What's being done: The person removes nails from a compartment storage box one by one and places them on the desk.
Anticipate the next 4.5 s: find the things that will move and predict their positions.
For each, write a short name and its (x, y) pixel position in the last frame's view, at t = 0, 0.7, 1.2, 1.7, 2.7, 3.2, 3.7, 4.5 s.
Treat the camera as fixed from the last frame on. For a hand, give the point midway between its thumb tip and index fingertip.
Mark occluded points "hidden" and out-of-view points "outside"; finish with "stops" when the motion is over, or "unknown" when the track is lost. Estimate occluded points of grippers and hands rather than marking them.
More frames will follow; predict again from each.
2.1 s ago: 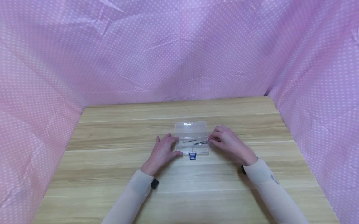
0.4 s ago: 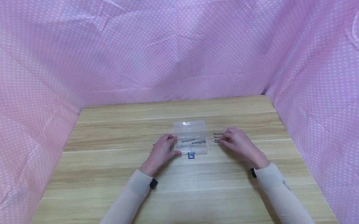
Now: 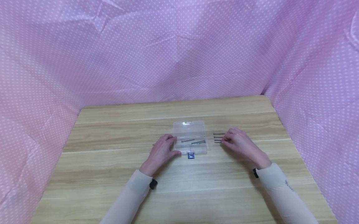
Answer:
right hand: (223, 144) (222, 145) (222, 145) (222, 145) (217, 139) (207, 139) (196, 142) (189, 144)

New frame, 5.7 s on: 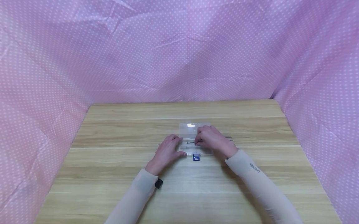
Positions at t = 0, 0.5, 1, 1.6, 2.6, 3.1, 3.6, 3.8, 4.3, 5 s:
right hand: (195, 147) (195, 146) (198, 145) (195, 144) (187, 146) (186, 147) (186, 147) (187, 147) (189, 147) (192, 145)

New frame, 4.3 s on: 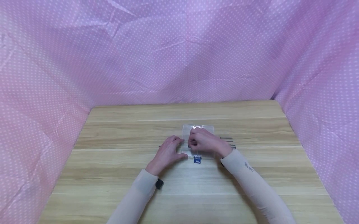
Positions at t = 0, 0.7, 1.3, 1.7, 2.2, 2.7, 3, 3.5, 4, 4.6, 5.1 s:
dark metal nail: (195, 147) (195, 145) (191, 151) (191, 153) (190, 153) (190, 154) (190, 153) (190, 151) (195, 147) (207, 146) (218, 145)
right hand: (190, 149) (193, 146) (197, 145) (192, 152) (184, 156) (184, 157) (184, 156) (185, 153) (190, 149) (202, 148) (214, 147)

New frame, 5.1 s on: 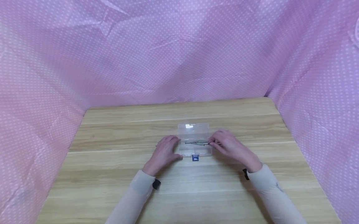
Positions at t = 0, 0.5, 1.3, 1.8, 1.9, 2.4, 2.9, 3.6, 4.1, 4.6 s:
dark metal nail: (214, 143) (222, 144) (226, 147) stops
right hand: (210, 145) (218, 145) (221, 147) (220, 147) (220, 148) (221, 148) (221, 145) (209, 146) (209, 146) (207, 143)

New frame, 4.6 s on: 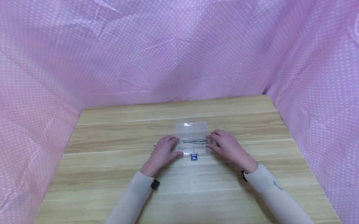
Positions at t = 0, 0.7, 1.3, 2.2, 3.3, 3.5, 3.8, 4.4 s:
right hand: (206, 144) (199, 145) (194, 145) (185, 146) (183, 147) (183, 147) (183, 146) (184, 144)

